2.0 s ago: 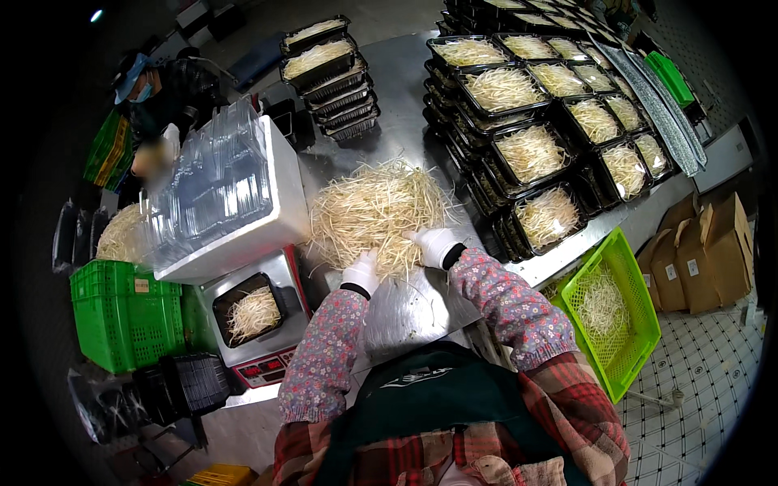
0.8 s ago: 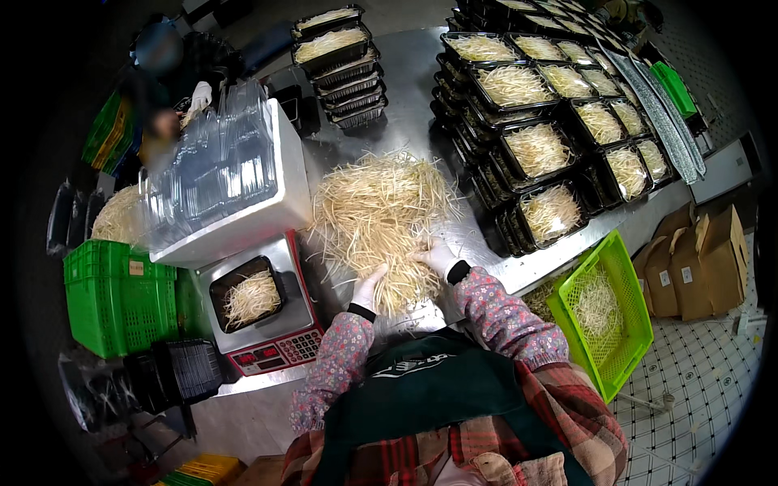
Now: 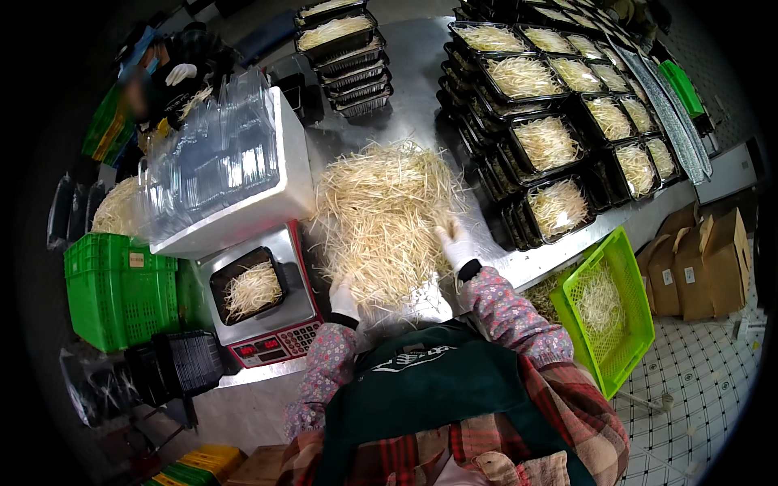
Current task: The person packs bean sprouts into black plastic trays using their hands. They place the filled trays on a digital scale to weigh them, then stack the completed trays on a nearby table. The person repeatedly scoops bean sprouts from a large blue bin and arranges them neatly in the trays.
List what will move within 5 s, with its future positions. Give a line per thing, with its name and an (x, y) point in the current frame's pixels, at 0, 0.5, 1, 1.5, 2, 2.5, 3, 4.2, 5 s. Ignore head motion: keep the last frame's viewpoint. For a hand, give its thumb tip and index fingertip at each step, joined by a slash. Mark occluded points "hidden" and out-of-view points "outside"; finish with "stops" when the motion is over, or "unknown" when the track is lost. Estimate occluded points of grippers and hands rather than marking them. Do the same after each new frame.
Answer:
pile of bean sprouts: (384, 224) (389, 218) (391, 201) (386, 210) (382, 210) (385, 207) (377, 209) stops
handful of bean sprouts: hidden hidden hidden hidden hidden (385, 249) (388, 226) (272, 270) (263, 277)
left hand: (355, 272)/(352, 263) (389, 298)/(387, 292) (393, 270)/(381, 225) (371, 281)/(378, 261) (382, 280)/(362, 268) (388, 311)/(386, 296) (291, 322)/(284, 308) (260, 281)/(253, 255) (204, 297)/(193, 285)
right hand: (434, 231)/(440, 214) (409, 249)/(423, 207) (424, 257)/(415, 221) (430, 229)/(437, 213) (397, 278)/(401, 216) (404, 269)/(398, 217) (403, 245)/(403, 206) (292, 258)/(292, 253) (356, 259)/(356, 228)

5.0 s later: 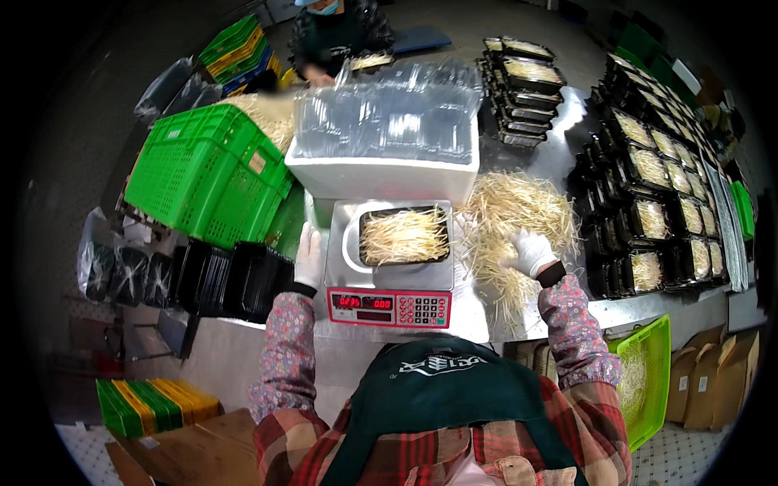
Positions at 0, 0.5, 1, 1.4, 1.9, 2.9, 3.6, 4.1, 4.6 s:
left hand: (326, 231)/(315, 216) (399, 243)/(392, 217) (400, 241)/(397, 216) (349, 236)/(340, 215) (404, 240)/(405, 217) (405, 240)/(405, 215) (369, 237)/(359, 211) (391, 233)/(384, 204) (414, 260)/(396, 212)
right hand: (499, 257)/(505, 232) (411, 262)/(401, 221) (458, 229)/(456, 224) (421, 228)/(422, 221) (405, 233)/(412, 223) (504, 257)/(507, 253) (409, 234)/(402, 219) (444, 237)/(442, 204) (502, 231)/(505, 226)

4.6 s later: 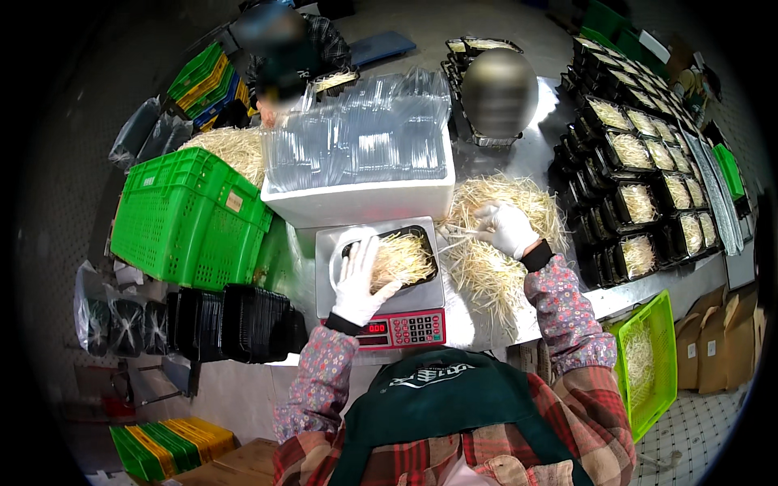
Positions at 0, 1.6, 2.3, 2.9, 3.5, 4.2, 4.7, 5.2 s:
black plastic tray: (391, 259) (391, 259) (385, 264) (388, 263) (401, 258) (640, 246) (651, 249) (651, 249)
clear plastic lid: hidden (400, 116) (382, 262) (388, 261) (403, 257) (642, 245) (651, 248) (651, 248)
handful of bean sprouts: (397, 259) (397, 259) (387, 265) (389, 265) (401, 259) (640, 246) (651, 249) (651, 249)
left hand: (397, 284)/(372, 239) (270, 289)/(304, 269) (344, 276)/(340, 261) (351, 251)/(353, 245) (367, 291)/(364, 287) (444, 267)/(445, 251) (247, 300)/(223, 297) (226, 330)/(220, 333)
right hand: (481, 240)/(484, 234) (427, 132)/(428, 131) (422, 253)/(418, 222) (413, 228)/(414, 228) (438, 277)/(451, 272) (640, 263)/(643, 269) (635, 290)/(632, 289) (564, 234)/(568, 227)

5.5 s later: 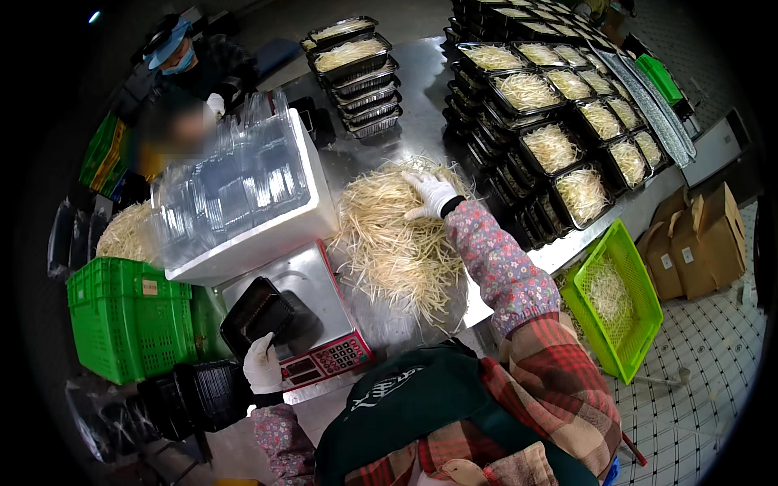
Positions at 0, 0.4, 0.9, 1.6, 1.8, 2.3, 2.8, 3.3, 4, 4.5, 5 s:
pile of bean sprouts: (399, 236) (411, 231) (411, 234) (411, 219) (410, 226) (407, 243) (412, 245) (410, 247) (415, 243) stops
handful of bean sprouts: hidden hidden hidden hidden hidden hidden hidden (388, 199) (524, 200) (582, 312) (542, 319)
left hand: (273, 350)/(268, 335) (365, 305)/(358, 272) (419, 322)/(412, 283) (389, 280)/(400, 262) (400, 289)/(417, 274) (412, 324)/(418, 278) (384, 236)/(365, 199) (370, 248)/(353, 217) (387, 319)/(387, 295) (441, 328)/(447, 306) (418, 324)/(407, 300)
right hand: (410, 219)/(405, 172) (441, 296)/(425, 271) (450, 301)/(434, 264) (458, 222)/(456, 204) (444, 247)/(439, 223) (399, 228)/(404, 197) (415, 205)/(410, 177) (399, 211)/(388, 184) (542, 229)/(544, 194) (583, 335)/(602, 315) (559, 352)/(564, 345)

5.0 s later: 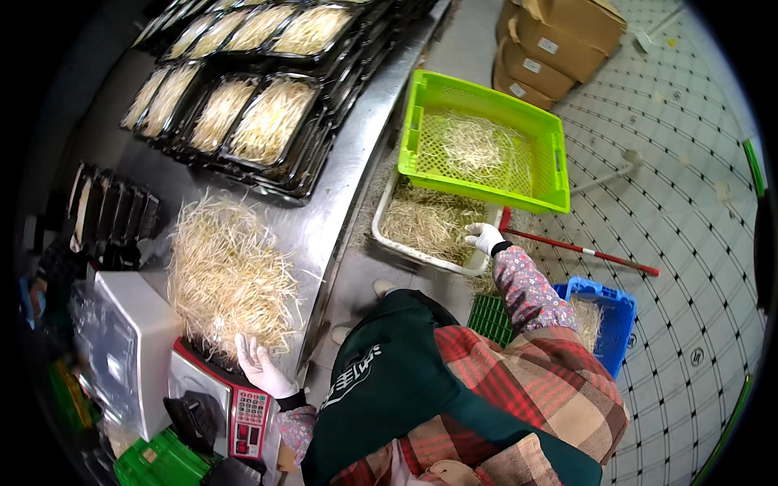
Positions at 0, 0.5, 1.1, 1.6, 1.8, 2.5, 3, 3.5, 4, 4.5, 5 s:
pile of bean sprouts: (229, 279) (229, 279) (219, 284) (227, 280) (221, 268) (228, 281) (232, 281) (230, 275) (218, 277) (214, 258) (211, 277)
left hand: (262, 349)/(239, 338) (289, 375)/(276, 379) (283, 375)/(273, 361) (266, 342)/(266, 338) (247, 312)/(249, 309) (247, 328)/(243, 324) (244, 341)/(236, 335) (244, 330)/(239, 327) (272, 331)/(263, 328) (243, 310)/(204, 285) (256, 339)/(238, 322)
right hand: (463, 242)/(466, 231) (299, 249)/(305, 243) (250, 258)/(236, 243) (249, 271)/(241, 249) (251, 309)/(238, 284) (257, 249)/(254, 240) (262, 248)/(259, 239) (249, 273)/(244, 255) (238, 286)/(223, 243) (256, 274)/(220, 255) (231, 258)/(215, 241)

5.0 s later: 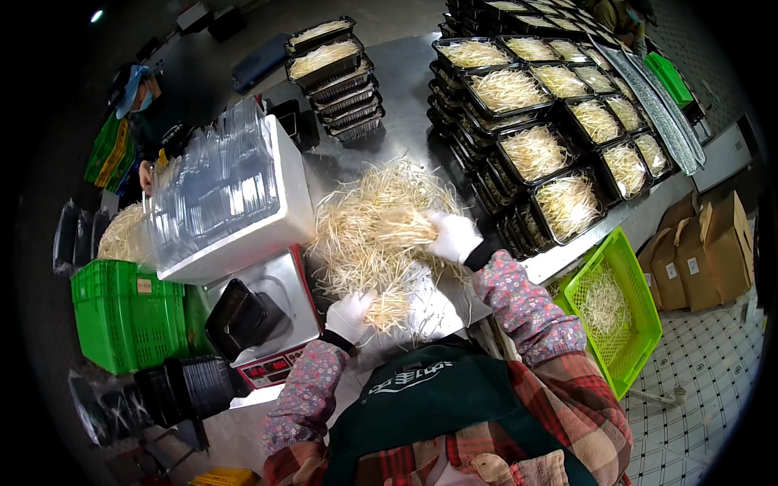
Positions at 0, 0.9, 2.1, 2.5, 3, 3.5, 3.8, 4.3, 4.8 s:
black plastic tray: (241, 318) (241, 318) (241, 318) (241, 318) (254, 286) (277, 305) stops
handful of bean sprouts: hidden hidden (372, 280) (386, 257) (329, 264) (266, 312) (272, 308) (278, 310) (278, 310)
left hand: (372, 315)/(372, 291) (385, 293)/(375, 278) (375, 327)/(370, 313) (235, 353)/(219, 354) (240, 295)/(222, 289) (263, 317)/(237, 307) (276, 319)/(251, 297) (226, 317)/(208, 297) (283, 317)/(267, 291)
right hand: (422, 245)/(419, 218) (437, 259)/(440, 252) (395, 295)/(382, 259) (398, 273)/(393, 241) (351, 275)/(343, 243) (281, 311)/(258, 292) (283, 329)/(255, 296) (314, 295)/(271, 245) (311, 273)/(310, 271)

